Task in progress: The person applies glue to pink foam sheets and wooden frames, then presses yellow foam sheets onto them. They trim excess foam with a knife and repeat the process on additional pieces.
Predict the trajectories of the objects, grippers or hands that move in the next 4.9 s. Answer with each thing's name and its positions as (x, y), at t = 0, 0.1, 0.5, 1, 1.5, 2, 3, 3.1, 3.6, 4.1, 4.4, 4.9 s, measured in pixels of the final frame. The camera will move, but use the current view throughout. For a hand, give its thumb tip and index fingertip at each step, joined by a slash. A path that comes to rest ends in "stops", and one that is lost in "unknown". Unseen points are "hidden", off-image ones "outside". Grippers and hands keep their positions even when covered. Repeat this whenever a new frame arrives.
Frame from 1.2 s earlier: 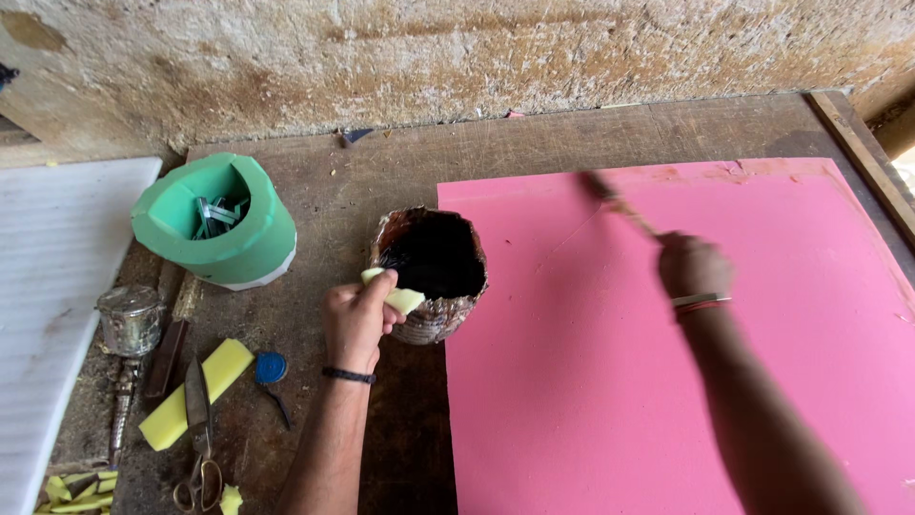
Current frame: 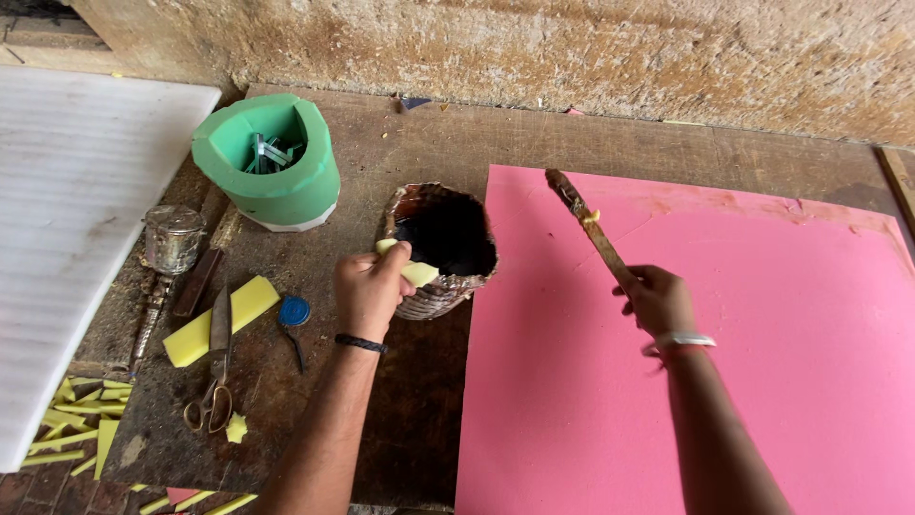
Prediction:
crusty brown glue pot with foam grip: (437, 250) (430, 254) (428, 272) (419, 281) (430, 294) (443, 298) (436, 320) (428, 322) (402, 382) (385, 421) (403, 460) (422, 486)
wooden glue brush: (592, 229) (619, 225) (567, 210) (554, 235) (549, 200) (662, 241) (562, 312) (551, 304) (520, 293) (531, 388) (552, 465) outside
left hand: (403, 247)/(408, 273) (395, 252)/(400, 277) (394, 264)/(398, 296) (386, 276)/(391, 304) (395, 287)/(397, 314) (412, 285)/(411, 315) (403, 313)/(402, 346) (392, 320)/(394, 352) (358, 387)/(369, 412) (341, 423)/(350, 455) (358, 454)/(362, 487) (376, 469)/(375, 499)
right hand: (627, 277)/(624, 281) (651, 270)/(649, 269) (592, 246)/(595, 247) (602, 259)/(604, 264) (591, 234)/(590, 237) (697, 293)/(699, 298) (639, 348)/(628, 346) (620, 319)/(610, 315) (583, 308)/(577, 302) (594, 389)/(600, 392) (619, 490)/(626, 497) outside

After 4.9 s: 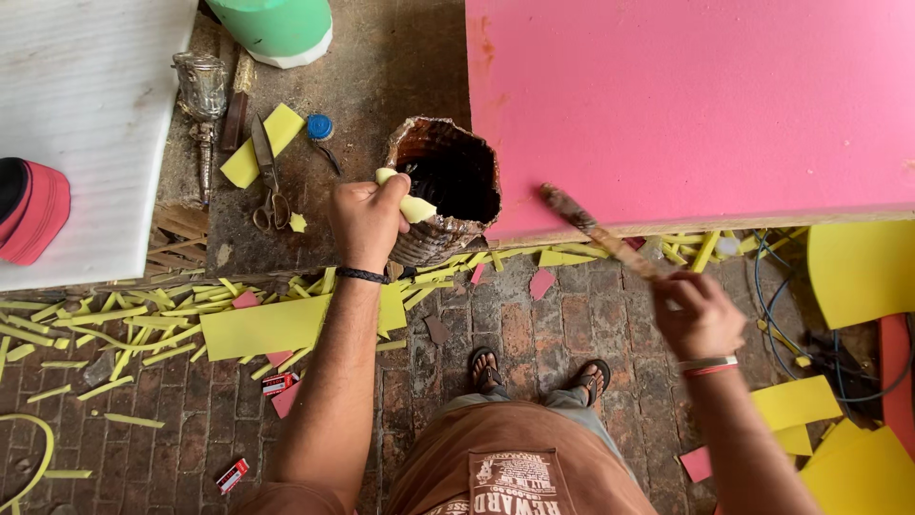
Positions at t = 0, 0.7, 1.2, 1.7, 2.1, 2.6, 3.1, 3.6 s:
crusty brown glue pot with foam grip: (442, 189) (452, 193) (465, 191) (451, 186) (541, 141) (710, 71) (727, 101) (737, 105)
wooden glue brush: (603, 237) (607, 245) (548, 181) (650, 262) (697, 258) (692, 274) (753, 279) (902, 248)
left hand: (399, 177)/(404, 204) (412, 179)/(418, 207) (426, 179)/(424, 216) (408, 170)/(413, 201) (494, 111)/(499, 132) (671, 28)/(662, 67) (702, 58)/(690, 99) (713, 69)/(695, 112)
right hand: (632, 276)/(639, 284) (665, 299)/(663, 289) (615, 172)/(627, 179) (684, 325)/(684, 317) (695, 327)/(699, 324) (716, 332)/(720, 336) (786, 347)/(794, 355) outside

